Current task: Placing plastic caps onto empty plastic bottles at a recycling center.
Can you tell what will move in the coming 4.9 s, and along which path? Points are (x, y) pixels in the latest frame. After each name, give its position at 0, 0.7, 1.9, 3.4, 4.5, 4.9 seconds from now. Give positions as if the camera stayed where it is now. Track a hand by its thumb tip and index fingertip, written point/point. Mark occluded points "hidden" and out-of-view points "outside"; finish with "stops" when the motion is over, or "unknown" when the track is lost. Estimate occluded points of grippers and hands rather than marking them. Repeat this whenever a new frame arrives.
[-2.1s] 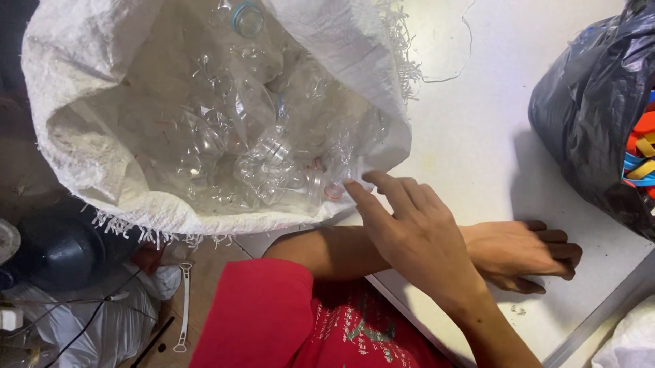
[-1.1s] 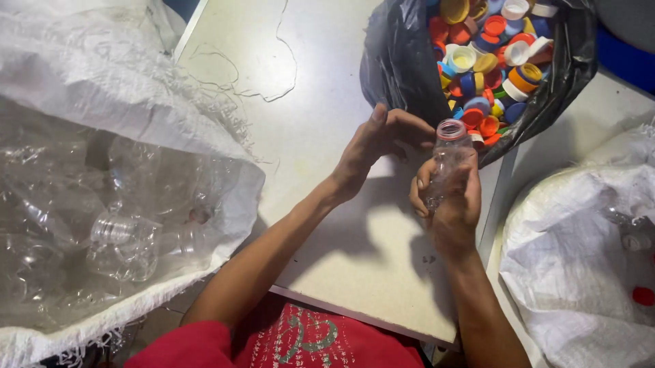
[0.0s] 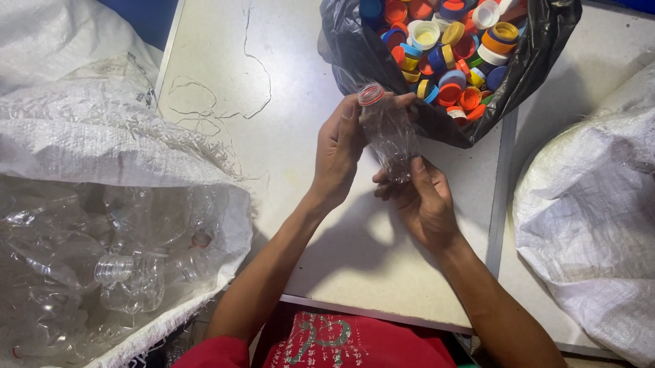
small clear plastic bottle with red neck ring: (387, 135) (406, 162) (395, 178) (377, 157) (367, 171) (378, 175)
left hand: (350, 111)/(388, 101) (394, 133)/(393, 183) (411, 183)/(383, 167) (327, 103)/(351, 119) (308, 114)/(348, 143) (309, 120)/(342, 155)
right hand: (418, 163)/(391, 166) (412, 175)/(442, 145) (383, 206)/(379, 197) (383, 189)/(373, 164) (405, 199)/(370, 187) (407, 192)/(383, 180)

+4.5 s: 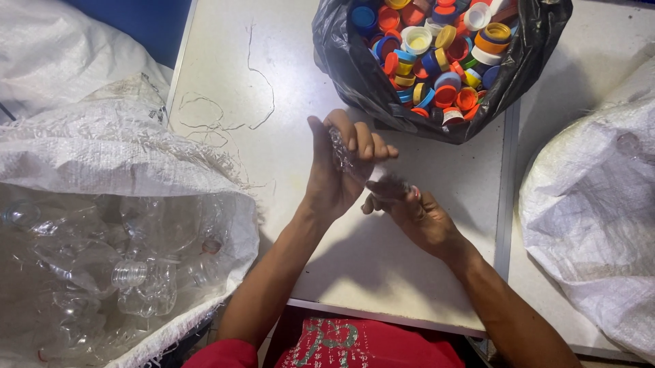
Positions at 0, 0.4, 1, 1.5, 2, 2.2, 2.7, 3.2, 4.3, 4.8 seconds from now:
small clear plastic bottle with red neck ring: (370, 172) (383, 176) (396, 189) (410, 182) (399, 176) (397, 172) (398, 179) (390, 175) (401, 175) (399, 171)
orange-red bottle cap: (467, 99) (467, 99) (467, 99) (467, 99) (476, 85) (471, 125) (430, 173) (413, 171) stops
left hand: (311, 119)/(350, 145) (311, 125)/(345, 157) (417, 222)/(406, 175) (426, 207)/(417, 175) (424, 197)/(417, 165) (423, 194)/(416, 162) (418, 194)/(406, 161) (404, 188)/(392, 161) (407, 186)/(395, 164) (412, 188)/(395, 171)
right hand: (411, 199)/(376, 188) (414, 192)/(389, 181) (414, 186)/(409, 186) (457, 103)/(463, 77) (475, 95)/(474, 73) (485, 126)/(476, 107) (428, 187)/(427, 162) (413, 188)/(411, 163) (417, 177)/(423, 161) (417, 181)/(419, 157)

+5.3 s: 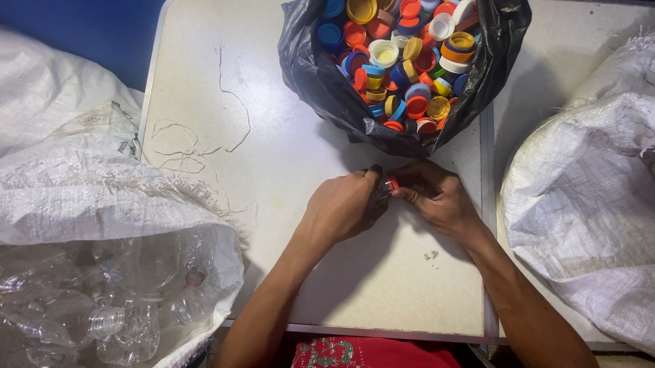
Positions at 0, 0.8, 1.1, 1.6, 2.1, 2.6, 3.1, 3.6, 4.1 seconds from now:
small clear plastic bottle with red neck ring: (379, 192) (396, 191) (436, 211) (541, 263) (644, 302) (610, 205) stops
orange-red bottle cap: (393, 185) (402, 171) (443, 196) (552, 261) outside (595, 197) stops
small clear plastic bottle with red neck ring: (195, 255) (195, 255) (195, 255) (195, 255) (195, 255) (195, 255) (195, 255) (195, 255) (189, 280)
left hand: (377, 207)/(367, 190) (405, 205)/(385, 178) (403, 198)/(386, 183) (527, 286)/(545, 247) (643, 315)/outside (536, 262)/(578, 239) (312, 196)/(311, 189) (338, 175)/(342, 162) (356, 180)/(360, 168)
right hand: (395, 196)/(397, 181) (402, 181)/(404, 168) (402, 182)/(402, 172) (419, 164)/(398, 174) (394, 181)/(388, 184) (386, 193)/(387, 182) (350, 193)/(347, 184) (207, 317)/(168, 311) (175, 283)/(163, 280)

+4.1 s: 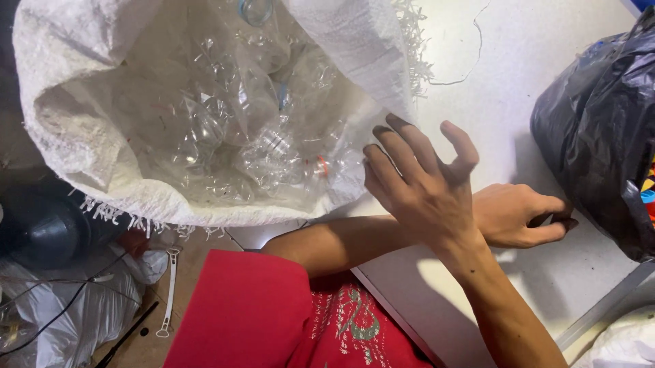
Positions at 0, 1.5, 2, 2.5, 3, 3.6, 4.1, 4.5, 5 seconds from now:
small clear plastic bottle with red neck ring: (351, 164) (562, 237) (551, 280) (544, 270) (533, 267) (565, 254) (558, 267) (526, 279) (505, 272)
left hand: (563, 231)/(566, 223) (641, 225)/(651, 241) (628, 263)/(553, 294) (601, 303)/(587, 268) (594, 282)/(563, 259) (561, 255)/(599, 236) (552, 253)/(595, 244) (523, 276)/(550, 259) (500, 280)/(533, 253)
right hand: (373, 164)/(374, 154) (561, 276)/(574, 248) (594, 304)/(633, 295) (563, 288)/(586, 282) (541, 288)/(550, 284) (603, 294)/(607, 276) (614, 313)/(590, 294) (548, 312)/(533, 294) (518, 310)/(534, 285)

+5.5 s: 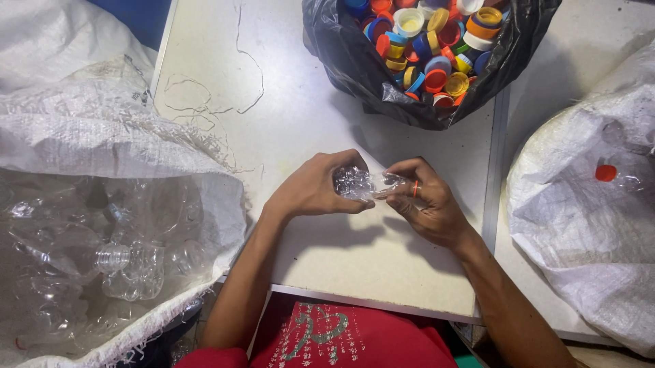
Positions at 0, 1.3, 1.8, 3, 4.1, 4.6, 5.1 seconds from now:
small clear plastic bottle with red neck ring: (374, 185) (386, 169) (378, 179) stops
left hand: (364, 209)/(360, 176) (353, 142)/(360, 150) (339, 141)/(355, 158) (374, 187)/(365, 144) (360, 168)/(364, 155) (343, 161)/(352, 153) (329, 151)/(350, 151)
right hand: (388, 202)/(384, 196) (399, 196)/(394, 186) (379, 209)/(368, 190) (393, 210)/(389, 164) (381, 210)/(382, 166) (386, 215)/(377, 181) (392, 208)/(377, 200)

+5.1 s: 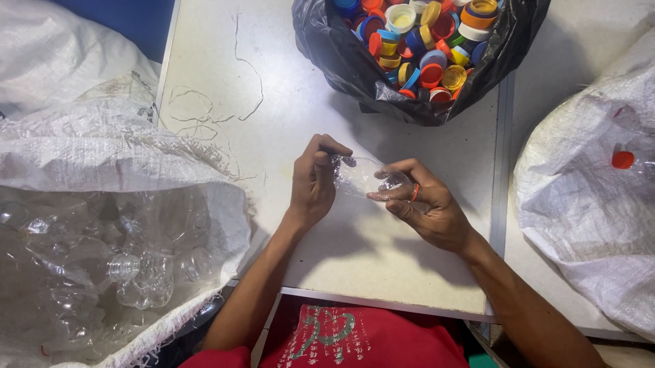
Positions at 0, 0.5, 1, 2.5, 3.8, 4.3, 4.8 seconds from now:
small clear plastic bottle with red neck ring: (370, 179) (372, 180) (371, 202) (345, 209) (357, 203) (360, 195) (314, 174)
orange-red bottle cap: hidden hidden hidden (374, 160) (378, 190) (376, 178) (281, 146)
left hand: (321, 156)/(346, 155) (318, 151)/(344, 154) (386, 225)/(374, 181) (345, 178)/(384, 178) (381, 231)/(366, 198) (364, 208)/(360, 176) (307, 161)/(319, 145)
right hand: (389, 209)/(375, 202) (384, 208)/(381, 197) (393, 201)/(394, 198) (382, 167)/(378, 146) (381, 200)/(377, 180) (370, 183)/(386, 175) (352, 191)/(348, 208)

